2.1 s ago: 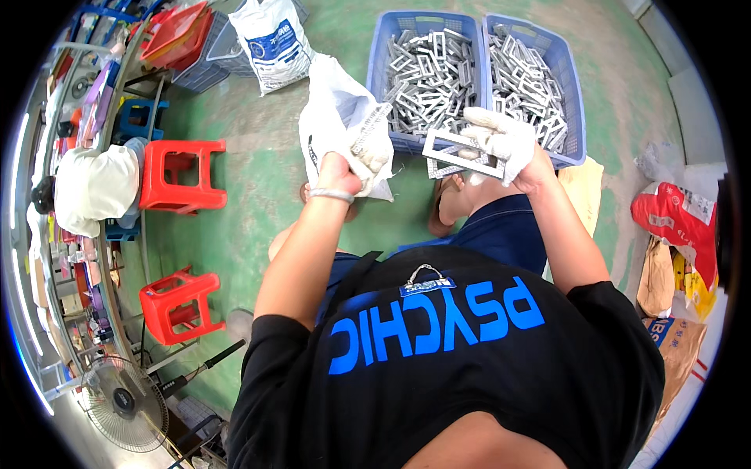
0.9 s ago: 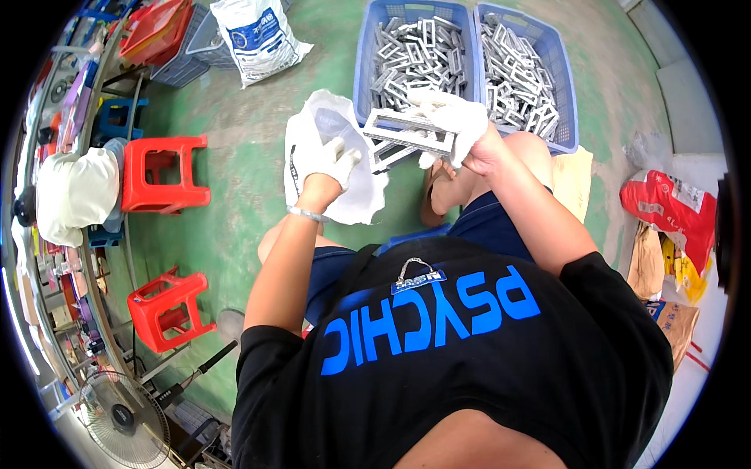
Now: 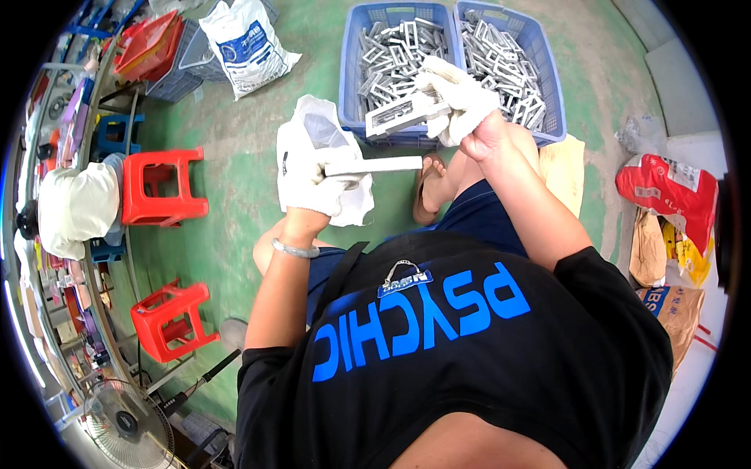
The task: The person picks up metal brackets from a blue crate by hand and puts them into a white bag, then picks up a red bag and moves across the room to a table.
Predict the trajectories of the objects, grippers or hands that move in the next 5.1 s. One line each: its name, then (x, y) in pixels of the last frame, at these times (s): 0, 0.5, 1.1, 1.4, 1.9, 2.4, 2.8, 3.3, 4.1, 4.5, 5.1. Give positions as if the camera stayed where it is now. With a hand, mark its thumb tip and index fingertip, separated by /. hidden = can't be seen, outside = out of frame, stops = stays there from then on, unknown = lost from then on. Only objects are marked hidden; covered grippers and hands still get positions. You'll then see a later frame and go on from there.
white woven bag: (322, 155) (322, 155) (322, 155) (312, 168) (310, 160) (298, 143) (267, 121) (298, 106) (292, 114) (276, 111) (276, 111)
metal bracket: (405, 114) (381, 126) (382, 144) (374, 166) hidden hidden hidden hidden hidden hidden hidden
left hand: (351, 171)/(352, 152) (352, 168)/(353, 142) (376, 166)/(381, 161) (355, 180)/(313, 176) (302, 193)/(286, 191) (253, 182)/(252, 186) (201, 141)/(200, 145) (235, 107)/(232, 105) (250, 126)/(226, 132) (281, 162)/(267, 148) (387, 174)/(376, 168)
right hand: (446, 82)/(425, 65) (436, 100)/(403, 93) (394, 156)/(393, 143) (382, 165)/(383, 165) (317, 152)/(325, 144) (353, 118)/(371, 99) (287, 57)/(296, 59) (341, 70)/(341, 71) (330, 126)/(349, 141) (399, 139)/(410, 141) (406, 114)/(401, 94)

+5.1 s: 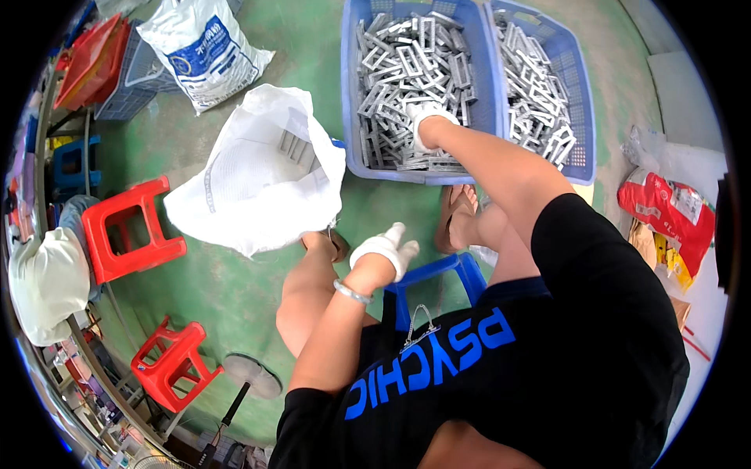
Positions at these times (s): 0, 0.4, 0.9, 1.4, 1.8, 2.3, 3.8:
metal bracket: hidden hidden hidden (414, 92) (457, 206) (486, 305) hidden
metal bracket: hidden hidden hidden (449, 70) (519, 177) (569, 300) (481, 263)
metal bracket: hidden hidden hidden (452, 126) (502, 260) (526, 353) (493, 343)
left hand: (417, 244)/(397, 226) (410, 230)/(389, 215) (406, 223)/(388, 212) (398, 195)/(378, 180) (439, 231)/(417, 195) (464, 320)/(452, 287) (404, 265)/(413, 233)
right hand: (424, 144)/(415, 114) (388, 120)/(377, 94) (392, 105)/(386, 97) (443, 94)/(428, 92) (509, 225)/(465, 192) (542, 349)/(498, 297) (494, 323)/(462, 298)

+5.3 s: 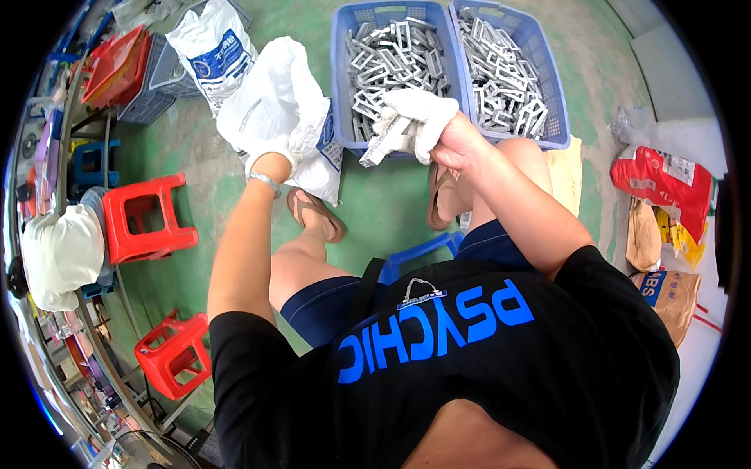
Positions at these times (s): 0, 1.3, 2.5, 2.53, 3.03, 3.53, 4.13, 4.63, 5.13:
metal bracket: hidden hidden hidden hidden (387, 39) (396, 55) (365, 104) (270, 89) hidden
metal bracket: hidden hidden hidden hidden hidden (423, 76) (410, 120) (396, 113) (376, 97)
left hand: (296, 156)/(290, 139) (258, 137)/(265, 138) (352, 150)/(347, 149) (352, 151)/(347, 148) (353, 147)/(348, 144) (357, 125)/(355, 129) (349, 119)/(349, 105) (271, 96)/(272, 98) (352, 104)/(355, 103)
right hand: (406, 97)/(391, 104) (404, 135)/(404, 133) (401, 41)/(392, 29) (401, 42)/(393, 31) (406, 42)/(401, 35) (414, 62)/(409, 46) (396, 97)/(387, 52) (382, 71)/(387, 61) (378, 52)/(369, 51)

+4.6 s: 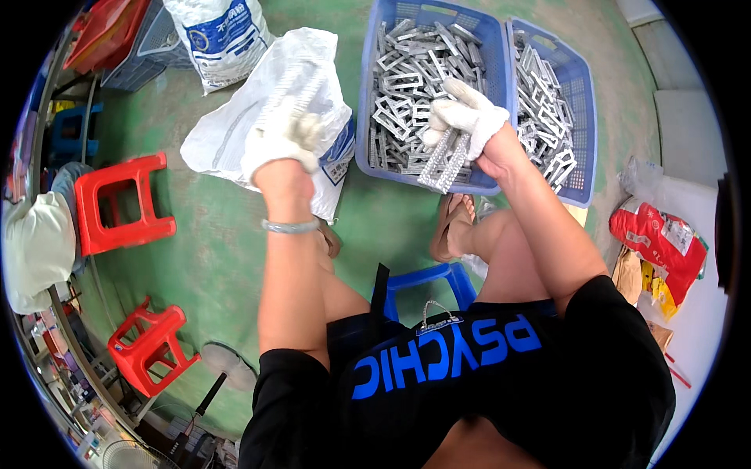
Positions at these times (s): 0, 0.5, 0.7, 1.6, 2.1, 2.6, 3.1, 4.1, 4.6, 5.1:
metal bracket: (446, 161) (432, 141) (422, 124) (399, 130) (429, 147) hidden hidden hidden hidden hidden
left hand: (289, 107)/(288, 106) (407, 150)/(402, 141) (412, 150)/(403, 144) (377, 144)/(355, 105) (402, 152)/(395, 102) (405, 223)/(384, 185) (362, 263)/(338, 235) (380, 260)/(360, 252) (381, 212)/(369, 193) (383, 193)/(371, 175)
right hand: (446, 109)/(444, 86) (450, 83)/(434, 74) (462, 73)/(430, 67) (447, 82)/(412, 72) (475, 146)/(445, 110) (562, 273)/(563, 266) (519, 270)/(515, 271) (539, 242)/(541, 241) (463, 119)/(455, 87) (436, 97)/(426, 71)

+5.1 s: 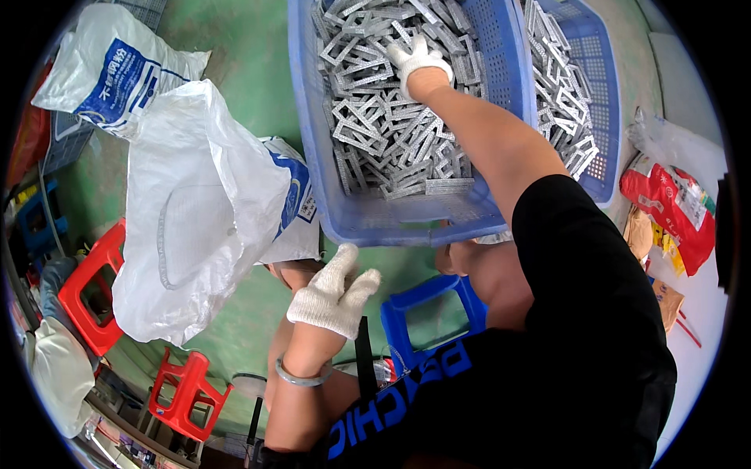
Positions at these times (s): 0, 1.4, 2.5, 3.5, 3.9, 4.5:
metal bracket: hidden (396, 48) (402, 267) (172, 234) hidden hidden
metal bracket: hidden hidden (370, 257) (366, 214) (313, 310) (169, 244)
left hand: (369, 281)/(349, 253) (369, 281)/(347, 251) (373, 257)/(376, 239) (163, 260)/(172, 239) (309, 333)/(295, 268) (182, 261)/(159, 245)
right hand: (414, 84)/(394, 49) (412, 65)/(406, 50) (450, 285)/(413, 269) (444, 243)/(431, 228) (390, 311)/(363, 324) (426, 158)/(411, 136)

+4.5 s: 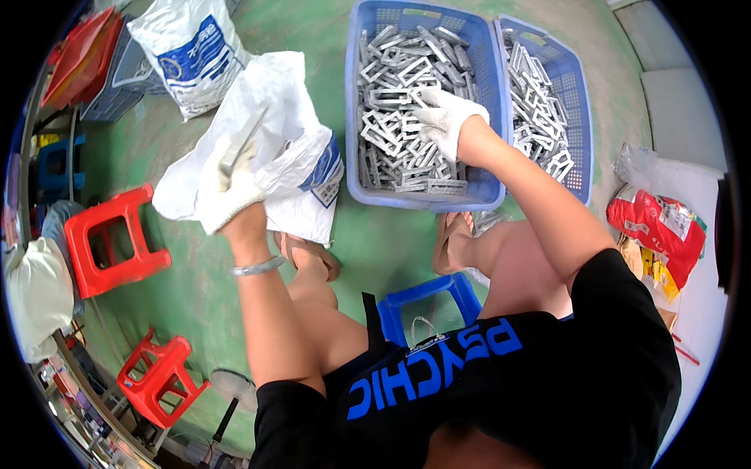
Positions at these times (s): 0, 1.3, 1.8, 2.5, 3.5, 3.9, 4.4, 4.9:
white woven bag: (264, 147) (277, 187) (296, 168) stops
metal bracket: hidden (411, 67) (471, 137) (495, 363) hidden hidden hidden hidden
metal bracket: hidden hidden (460, 159) (502, 379) (547, 327) (537, 343) (457, 299) (293, 162)
metal bracket: hidden hidden (465, 198) (495, 393) (524, 355) (514, 381) (499, 392) (492, 288)
left hand: (248, 155)/(233, 142) (351, 274)/(326, 263) (394, 246)/(326, 187) (461, 376)/(470, 348) (258, 176)/(300, 167) (504, 356)/(503, 319) (415, 307)/(444, 307) (262, 157)/(294, 155)
right hand: (428, 130)/(420, 116) (424, 76)/(411, 64) (484, 186)/(459, 145) (522, 393)/(513, 342) (564, 349)/(551, 298) (553, 375)/(547, 322) (541, 398)/(534, 321) (528, 304)/(500, 248)

